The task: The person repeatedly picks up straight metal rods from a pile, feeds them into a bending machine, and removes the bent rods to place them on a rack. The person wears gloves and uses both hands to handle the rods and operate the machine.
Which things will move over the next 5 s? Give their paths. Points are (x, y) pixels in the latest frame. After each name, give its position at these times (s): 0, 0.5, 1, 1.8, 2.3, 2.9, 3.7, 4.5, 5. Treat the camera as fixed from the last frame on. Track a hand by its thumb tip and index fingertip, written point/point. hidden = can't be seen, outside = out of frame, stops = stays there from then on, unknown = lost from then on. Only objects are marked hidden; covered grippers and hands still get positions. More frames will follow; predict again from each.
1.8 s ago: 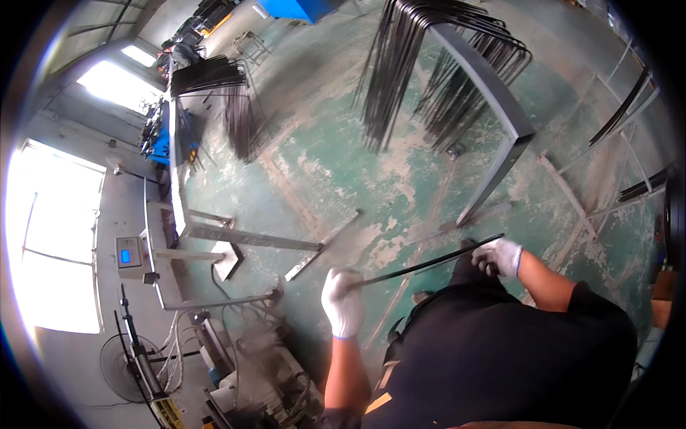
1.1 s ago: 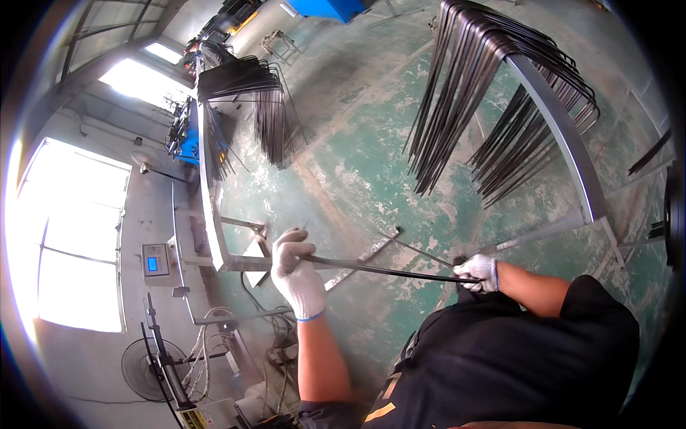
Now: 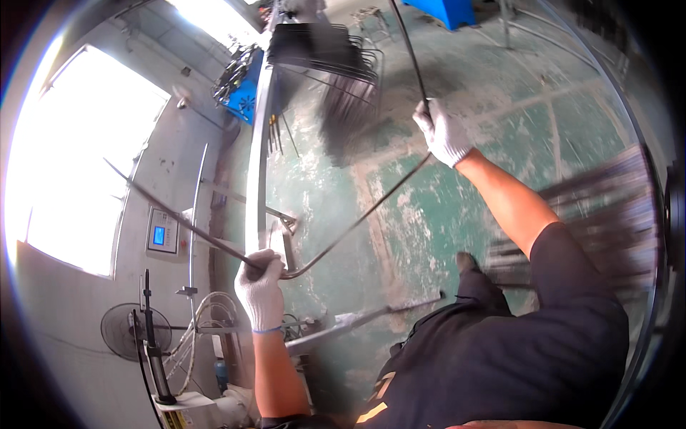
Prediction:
single U-shaped bent metal rod: (364, 217) (271, 141) (250, 139) (254, 139) (247, 149) (241, 151) (241, 158) (240, 153) (241, 150)
left hand: (272, 264)/(269, 257) (226, 209)/(224, 209) (224, 196)/(219, 199) (240, 205)/(238, 204) (228, 214)/(228, 214) (225, 210)/(225, 210) (226, 199)/(224, 204) (224, 207)/(224, 210) (223, 213)/(222, 213)
right hand: (416, 117)/(419, 118) (278, 61)/(282, 58) (241, 87)/(244, 85) (244, 94)/(246, 94) (249, 103)/(246, 105) stops

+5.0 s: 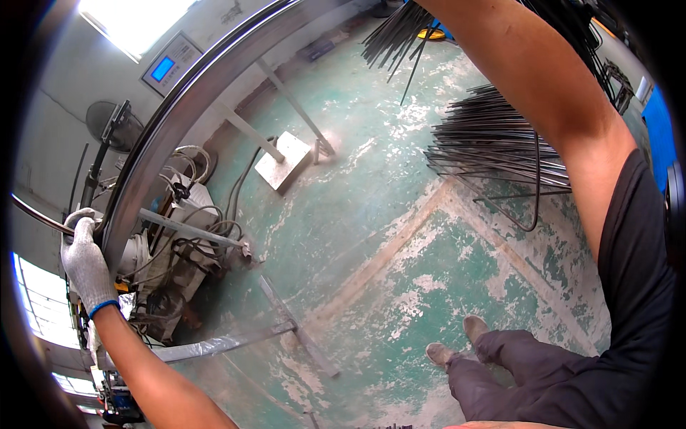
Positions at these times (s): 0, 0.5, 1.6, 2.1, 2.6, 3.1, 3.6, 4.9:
single U-shaped bent metal rod: (184, 82) (183, 81) (174, 389) hidden hidden hidden hidden hidden
left hand: (85, 218)/(90, 211) (88, 221)/(91, 210) (167, 420)/(155, 412) unknown
right hand: outside outside (192, 42)/(186, 48) unknown

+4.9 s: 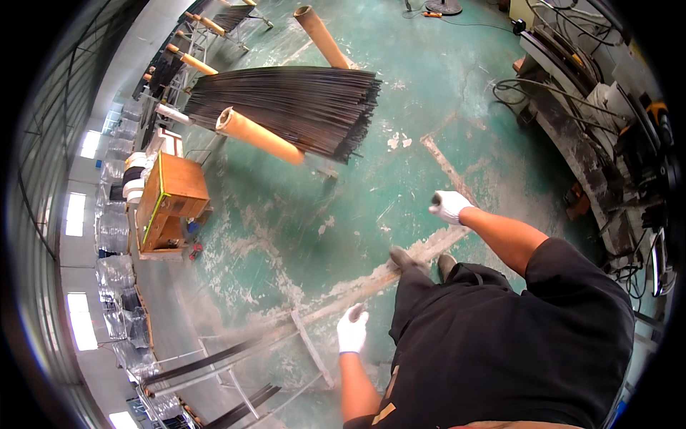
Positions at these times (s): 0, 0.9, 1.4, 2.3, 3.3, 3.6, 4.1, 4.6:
bundle of dark metal rods: hidden hidden (297, 125) (282, 112) (397, 152) (484, 148) (570, 127) (636, 171)
left hand: (364, 314)/(359, 306) (297, 216)/(296, 215) (315, 170)/(315, 170) (313, 153)/(314, 153) (337, 86)/(338, 90) outside/(374, 1) outside (550, 5)/(553, 12)
right hand: (432, 210)/(436, 202) (341, 127)/(349, 108) (348, 122)/(353, 120) (327, 108)/(344, 113) (517, 199)/(523, 198) (599, 239)/(603, 243) (635, 202)/(632, 198) (667, 186)/(664, 185)

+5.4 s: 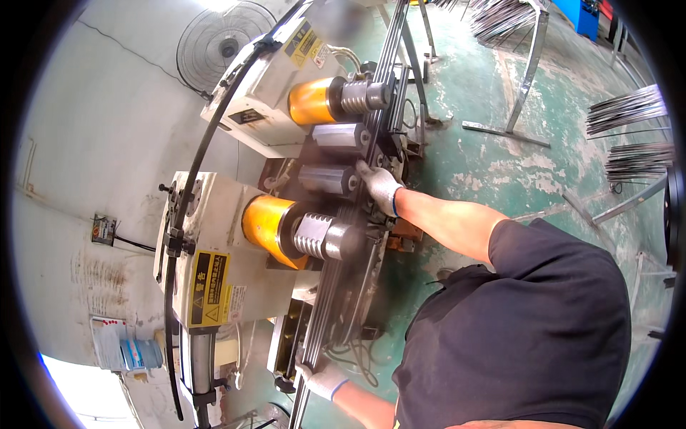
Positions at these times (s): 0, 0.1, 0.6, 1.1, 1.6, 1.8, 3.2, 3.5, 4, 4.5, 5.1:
bundle of dark metal rods: (360, 182) (360, 181) (367, 187) (378, 196) (371, 193) (371, 193) (371, 185) (360, 164) stops
left hand: (294, 365)/(297, 354) (297, 355)/(299, 344) (289, 390)/(291, 379) (301, 360)/(306, 342) outside outside outside outside (384, 372)/(384, 370) (375, 373)/(373, 372) (344, 377)/(345, 371)
right hand: (360, 160)/(359, 173) (357, 162)/(356, 176) (396, 177)/(395, 183) (402, 204)/(407, 204) (447, 236)/(451, 243) (465, 260)/(470, 267) (427, 320)/(444, 311) (417, 292)/(429, 282) (409, 233)/(414, 229) (467, 261)/(476, 259) (430, 219)/(436, 217)

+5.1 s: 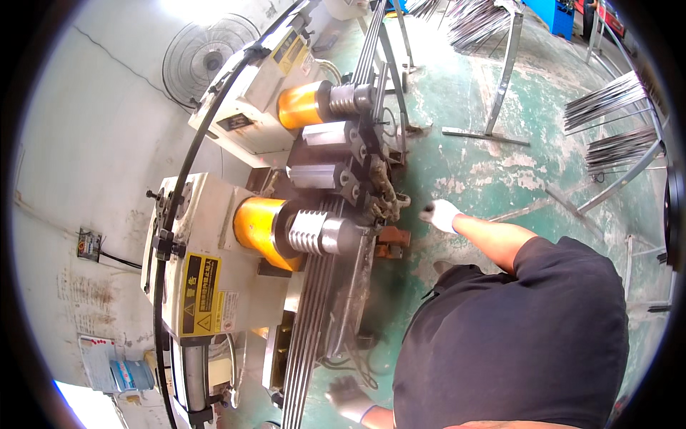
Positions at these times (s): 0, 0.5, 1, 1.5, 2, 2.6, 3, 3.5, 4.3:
bundle of dark metal rods: (349, 160) (343, 167) (344, 165) (338, 173) (336, 173) (337, 170) (338, 174) (338, 173) (347, 179)
left hand: (346, 384)/(346, 378) (274, 423)/(268, 413) (150, 384)/(146, 375) (155, 191)/(136, 194) (164, 182)/(148, 177) (163, 172)/(145, 175) (118, 135)/(113, 145) (143, 196)/(132, 193) (153, 219)/(144, 216)
right hand: (419, 218)/(425, 216) (363, 137)/(363, 142) (340, 128)/(336, 129) (340, 129)/(335, 127) (336, 131)/(335, 122) (339, 127)/(336, 125) (338, 127)/(336, 127) (343, 134)/(339, 133) (344, 142)/(341, 144)

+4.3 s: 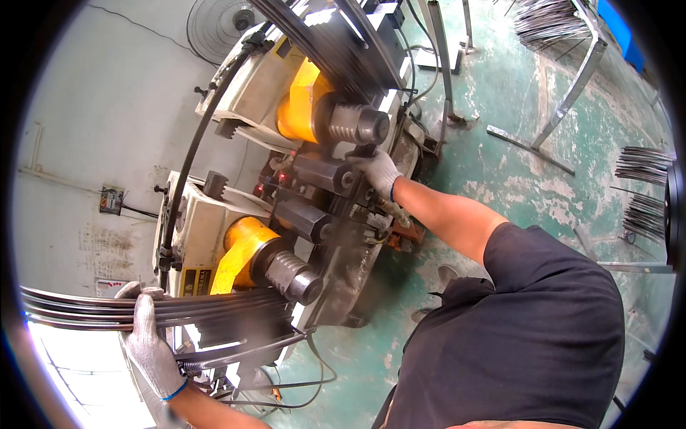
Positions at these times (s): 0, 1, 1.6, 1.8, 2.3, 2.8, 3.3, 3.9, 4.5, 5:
bundle of dark metal rods: (343, 206) (506, 250) hidden hidden hidden hidden hidden hidden hidden hidden
left hand: (141, 296)/(136, 285) (299, 371)/(291, 347) (527, 324)/(534, 313) (574, 310)/(579, 305) (623, 297)/(620, 288) (574, 346)/(571, 342) outside unknown
right hand: (350, 160)/(349, 159) (525, 208)/(524, 204) unknown

